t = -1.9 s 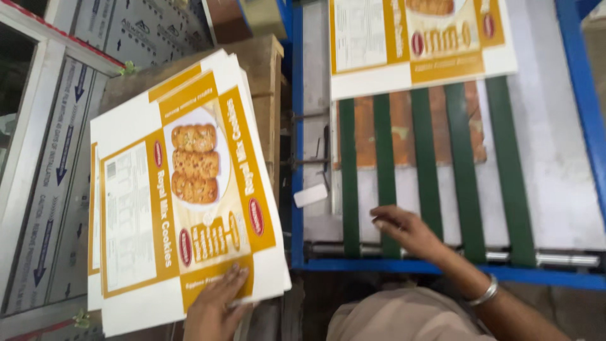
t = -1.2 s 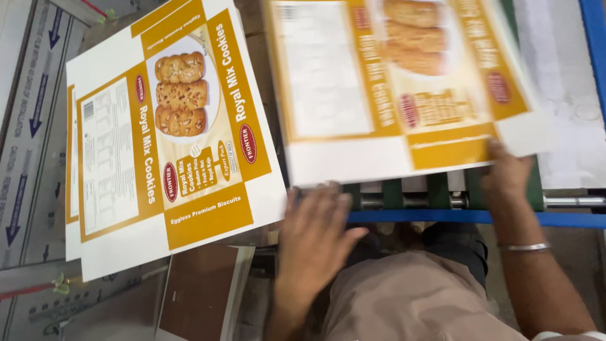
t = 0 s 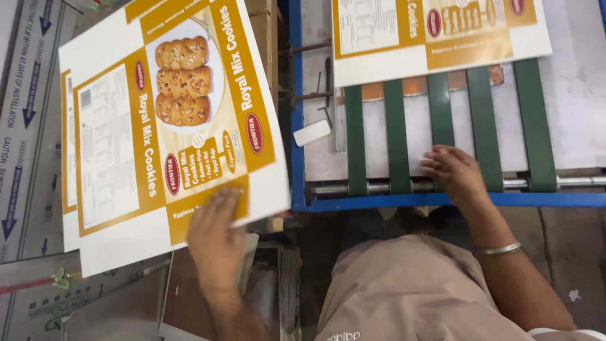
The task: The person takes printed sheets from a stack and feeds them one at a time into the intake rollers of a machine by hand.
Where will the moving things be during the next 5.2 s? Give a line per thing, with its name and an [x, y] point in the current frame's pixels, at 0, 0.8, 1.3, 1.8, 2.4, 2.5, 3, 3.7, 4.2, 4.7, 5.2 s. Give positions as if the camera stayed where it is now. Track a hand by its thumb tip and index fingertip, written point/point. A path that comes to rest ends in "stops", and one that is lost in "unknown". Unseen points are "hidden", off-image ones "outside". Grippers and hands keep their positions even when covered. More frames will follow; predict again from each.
printed cookie box sheet: [169, 118] [421, 72] [444, 68] [435, 58] [435, 58] [435, 58] hidden hidden hidden hidden hidden
printed cookie box sheet: hidden [147, 102] [147, 102] [148, 104] [202, 126] [239, 127] [429, 70] [448, 77] [445, 4] stops
printed cookie box sheet: hidden hidden hidden hidden [75, 150] [75, 150] [75, 150] [149, 102] [149, 98] [150, 103] [237, 98]
left hand: [232, 214]/[229, 191] [290, 197]/[258, 169] [252, 182]/[239, 169] [250, 189]/[240, 172] [347, 186]/[346, 168] [395, 205]/[391, 183] [256, 172]/[236, 150] [242, 174]/[229, 162] [241, 176]/[226, 167] [211, 184]/[204, 155] [403, 219]/[396, 184]
right hand: [440, 149]/[434, 145] [538, 150]/[554, 142] [554, 142]/[575, 136] [530, 120]/[520, 118] [408, 174]/[385, 163] [413, 161]/[397, 149] [567, 129]/[570, 111] [586, 149]/[587, 134] [530, 135]/[521, 134] [453, 156]/[439, 149] [442, 145]/[431, 135]

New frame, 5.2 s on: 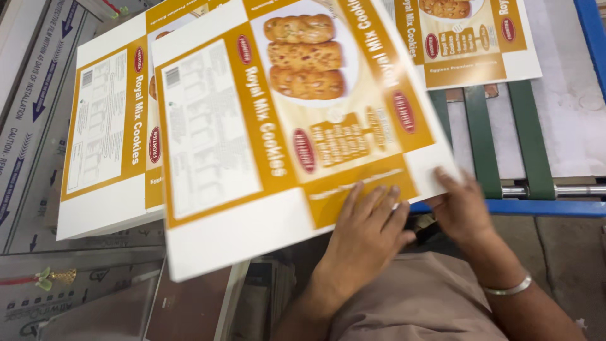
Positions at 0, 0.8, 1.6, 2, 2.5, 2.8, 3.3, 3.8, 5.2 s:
printed cookie box sheet: [284, 109] [448, 124] [433, 61] [433, 61] [433, 61] [433, 61] hidden hidden hidden
printed cookie box sheet: [118, 118] [118, 118] [158, 112] [152, 114] [226, 122] [328, 112] [453, 120] [450, 96] [497, 42]
printed cookie box sheet: hidden hidden hidden hidden [83, 132] [83, 132] [162, 111] [169, 112] [314, 107]
left hand: [407, 236]/[401, 202] [245, 185]/[235, 172] [246, 200]/[237, 184] [219, 195]/[209, 171] [324, 202]/[318, 175] [370, 227]/[354, 194] [248, 190]/[233, 169] [242, 192]/[235, 178] [391, 236]/[376, 198]
right hand: [441, 167]/[430, 158] [577, 210]/[573, 197] [524, 165]/[514, 165] [483, 174]/[474, 171] [409, 195]/[390, 182] [468, 162]/[472, 141] [553, 204]/[576, 193] [553, 165]/[567, 157] [462, 166]/[458, 150]

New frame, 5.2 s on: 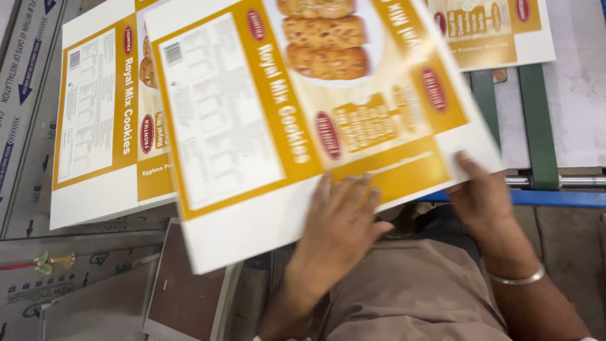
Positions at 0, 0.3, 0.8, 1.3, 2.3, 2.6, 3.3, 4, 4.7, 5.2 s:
printed cookie box sheet: [308, 95] [414, 71] [454, 116] [448, 75] [466, 54] [466, 54] [466, 54] hidden hidden hidden
printed cookie box sheet: [123, 104] [123, 104] [160, 87] [157, 96] [261, 108] [392, 80] [451, 124] [445, 63] stops
printed cookie box sheet: hidden hidden hidden hidden [107, 108] [107, 108] [149, 97] [153, 103] [243, 122] [416, 81]
left hand: [387, 227]/[372, 189] [264, 177]/[236, 149] [248, 174]/[236, 155] [246, 181]/[236, 161] [401, 228]/[387, 178] [289, 177]/[258, 147] [247, 178]/[240, 163] [251, 193]/[239, 169] [391, 216]/[376, 175] [266, 177]/[241, 150]
right hand: [460, 157]/[457, 139] [540, 149]/[559, 132] [569, 206]/[581, 194] [548, 144]/[552, 133] [431, 166]/[426, 146] [528, 148]/[536, 128] [567, 209]/[562, 196] [510, 167]/[498, 164] [406, 187]/[391, 170] [557, 152]/[553, 135]

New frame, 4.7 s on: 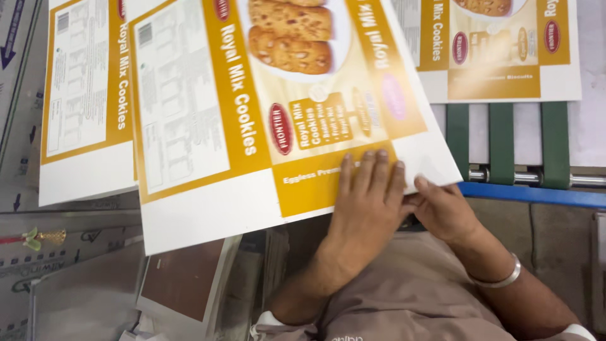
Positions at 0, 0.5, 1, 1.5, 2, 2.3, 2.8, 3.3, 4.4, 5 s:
printed cookie box sheet: [270, 85] [445, 63] [471, 117] [478, 83] [497, 28] [497, 28] [497, 28] [497, 28] hidden hidden
printed cookie box sheet: [104, 76] [104, 76] [163, 65] [163, 66] [162, 66] [172, 70] [339, 83] [474, 97] [485, 48] [485, 48]
printed cookie box sheet: hidden hidden hidden hidden hidden [63, 87] [63, 87] [155, 61] [164, 63] [283, 89]
left hand: [404, 204]/[393, 161] [277, 156]/[253, 125] [254, 154]/[247, 139] [251, 157]/[244, 144] [247, 174]/[239, 144] [251, 153]/[246, 129] [364, 206]/[346, 165] [257, 152]/[250, 131] [251, 171]/[246, 142] [406, 203]/[402, 165]
right hand: [420, 177]/[405, 158] [578, 151]/[574, 134] [576, 222]/[584, 208] [589, 176]/[586, 163] [511, 174]/[499, 169] [475, 170]/[458, 159] [495, 151]/[501, 131] [586, 188]/[581, 173] [528, 169]/[517, 165] [426, 184]/[413, 157]

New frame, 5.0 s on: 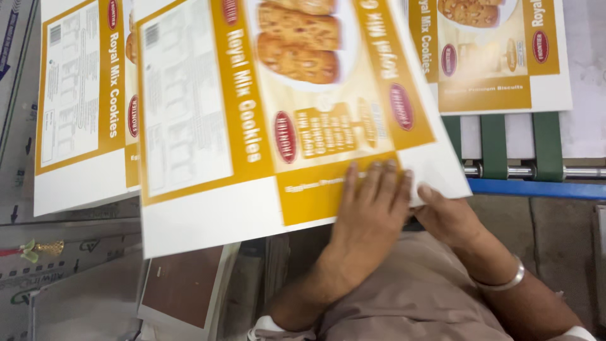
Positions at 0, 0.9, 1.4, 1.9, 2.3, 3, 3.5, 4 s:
printed cookie box sheet: [275, 95] [459, 106] [458, 115] [456, 75] [448, 49] [448, 49] [448, 49] hidden
printed cookie box sheet: [99, 85] [141, 68] [153, 71] [145, 77] [129, 83] [394, 85] [450, 120] [457, 110]
left hand: [403, 204]/[397, 167] [244, 158]/[233, 136] [240, 160]/[234, 145] [244, 171]/[232, 147] [210, 158]/[205, 132] [295, 178]/[268, 145] [242, 159]/[233, 138] [238, 167]/[230, 147]
right hand: [423, 184]/[409, 158] [567, 198]/[575, 187] [571, 205]/[577, 190] [528, 168]/[519, 164] [472, 174]/[457, 167] [523, 157]/[540, 135] [555, 212]/[567, 195] [570, 201]/[571, 188]

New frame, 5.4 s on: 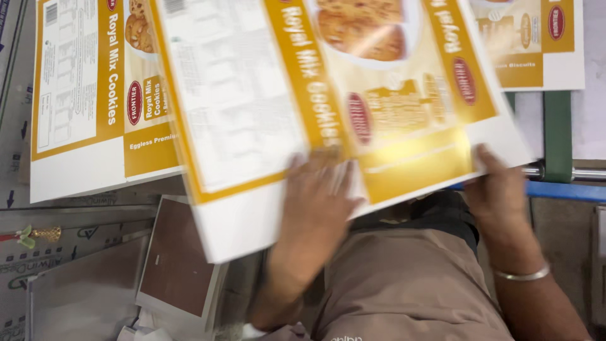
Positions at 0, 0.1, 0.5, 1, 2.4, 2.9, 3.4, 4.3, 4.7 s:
printed cookie box sheet: [331, 76] [378, 77] [483, 80] [453, 121] outside stops
printed cookie box sheet: [118, 66] [118, 66] [147, 60] [153, 34] hidden hidden outside [378, 23] [440, 43]
printed cookie box sheet: hidden hidden hidden [216, 72] [216, 72] [216, 72] [216, 72] [216, 72] [135, 26]
left hand: [361, 203]/[346, 160] [315, 182]/[292, 143] [246, 156]/[236, 131] [179, 132]/[174, 102] unknown
right hand: [482, 148]/[484, 126] [517, 144]/[530, 122] [591, 177]/[583, 162] [559, 224]/[566, 215] outside outside outside [488, 95]/[498, 92] [516, 130]/[530, 125]

